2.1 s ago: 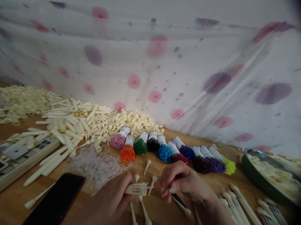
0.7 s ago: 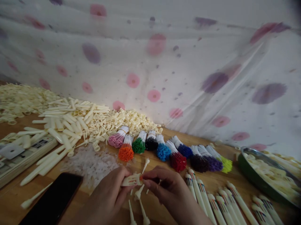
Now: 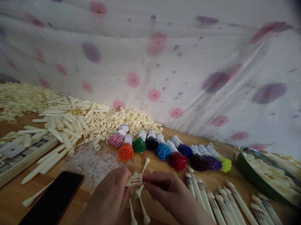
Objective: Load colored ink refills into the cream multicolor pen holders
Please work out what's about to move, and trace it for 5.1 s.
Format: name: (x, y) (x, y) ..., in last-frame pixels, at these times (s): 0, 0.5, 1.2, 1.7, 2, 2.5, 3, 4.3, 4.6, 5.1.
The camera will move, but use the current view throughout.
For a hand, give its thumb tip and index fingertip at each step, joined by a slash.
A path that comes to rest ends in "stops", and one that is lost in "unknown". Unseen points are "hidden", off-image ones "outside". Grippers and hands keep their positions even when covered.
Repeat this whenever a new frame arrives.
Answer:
cream multicolor pen barrel: (133, 181) (132, 179) (117, 162) (119, 152) (133, 152) (132, 165) (135, 169) (138, 174) stops
green ink refill: hidden hidden hidden hidden hidden (163, 170) (160, 174) (158, 177) (160, 180) (151, 178)
left hand: (126, 184)/(132, 184) (123, 183)/(130, 183) (124, 163)/(117, 167) (127, 150)/(121, 154) (140, 150)/(135, 154) (132, 167)/(132, 166) (129, 171)/(134, 169) (132, 175)/(137, 173) (131, 177)/(138, 175) (132, 177)/(138, 176)
right hand: (141, 185)/(136, 192) (146, 189)/(139, 180) (147, 151)/(147, 156) (140, 145)/(141, 142) (138, 147)/(138, 149) (176, 169)/(187, 186) (170, 173)/(180, 187) (167, 175)/(178, 188) (165, 179)/(176, 192) (155, 172)/(157, 189)

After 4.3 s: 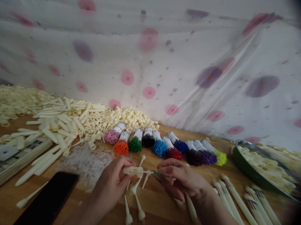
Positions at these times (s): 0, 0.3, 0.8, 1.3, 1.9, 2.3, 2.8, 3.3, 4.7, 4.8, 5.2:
cream multicolor pen barrel: (132, 171) (134, 173) (133, 173) (133, 173) (132, 173) (130, 171) (130, 170) (124, 162) (147, 149) stops
green ink refill: (150, 173) (152, 176) (143, 175) (142, 175) (141, 174) hidden hidden hidden hidden hidden hidden
left hand: (126, 172)/(131, 170) (125, 174)/(132, 172) (126, 174)/(132, 173) (127, 174)/(132, 172) (129, 174)/(133, 173) (125, 172)/(130, 170) (125, 171)/(128, 169) (130, 162)/(124, 164) (153, 139)/(152, 138) (153, 139)/(152, 138) (157, 140)/(153, 145)
right hand: (159, 171)/(169, 182) (157, 174)/(168, 186) (146, 168)/(149, 185) (152, 171)/(149, 173) (150, 175)/(143, 177) (142, 172)/(136, 175) (142, 178)/(138, 172) (155, 140)/(155, 143) (154, 139)/(155, 137) (154, 138)/(155, 134) (151, 138)/(152, 135)

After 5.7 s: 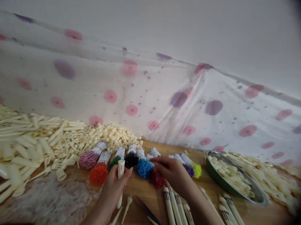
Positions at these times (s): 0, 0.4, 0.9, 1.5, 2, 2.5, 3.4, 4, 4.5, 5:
cream multicolor pen barrel: (120, 175) (109, 190) (111, 194) (116, 198) (119, 203) (121, 204) (121, 204) (120, 203) (122, 205) (123, 206)
black ink refill: (147, 159) (123, 176) (123, 182) (137, 201) (135, 205) (132, 207) (129, 203) hidden hidden hidden
left hand: (134, 166)/(127, 173) (126, 180)/(123, 187) (122, 188)/(122, 191) (105, 202)/(125, 186) (109, 205)/(127, 190) (110, 206)/(128, 192) (112, 207)/(131, 190) (113, 206)/(130, 190) (114, 209)/(131, 192) (113, 210)/(130, 192)
right hand: (153, 163)/(147, 162) (136, 186)/(133, 188) (135, 188)/(136, 193) (149, 203)/(156, 205) (148, 206)/(153, 210) (143, 208)/(149, 213) (136, 201)/(134, 203) (131, 206)/(126, 206) (133, 206)/(126, 214) (132, 215)/(127, 221)

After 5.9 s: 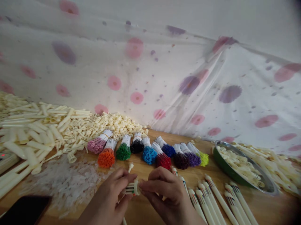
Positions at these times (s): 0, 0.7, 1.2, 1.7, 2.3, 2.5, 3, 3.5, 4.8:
cream multicolor pen barrel: (130, 188) (131, 192) (131, 190) (117, 183) (119, 183) (119, 182) (121, 184) (123, 187) (125, 185)
dark blue tweezers: hidden hidden hidden (147, 180) (141, 195) (140, 190) (137, 188) stops
left hand: (128, 190)/(140, 179) (128, 196)/(144, 183) (128, 191)/(141, 180) (119, 187)/(133, 177) (122, 189)/(133, 177) (122, 188)/(133, 175) (123, 190)/(134, 177) (123, 193)/(137, 180) (120, 188)/(135, 172)
right hand: (145, 187)/(139, 189) (145, 188)/(139, 196) (145, 185)/(141, 193) (153, 182)/(150, 183) (140, 197)/(135, 189) (141, 194)/(136, 177) (143, 188)/(138, 183) (143, 186)/(140, 189) (145, 189)/(140, 193)

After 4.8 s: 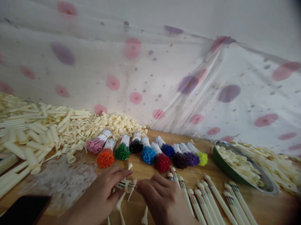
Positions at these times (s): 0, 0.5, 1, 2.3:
right hand: (142, 188)/(137, 192) (143, 190)/(136, 185) (141, 189)/(136, 189) (142, 192)/(135, 190)

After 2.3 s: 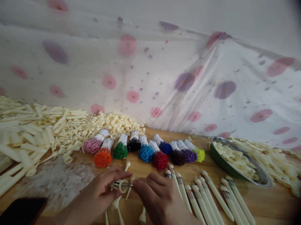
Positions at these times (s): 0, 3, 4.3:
cream multicolor pen barrel: (118, 186) (136, 163) (123, 186)
dark blue tweezers: (129, 185) (151, 184) (151, 184)
left hand: (120, 190)/(132, 176) (144, 155)/(146, 159) (124, 189)/(130, 180)

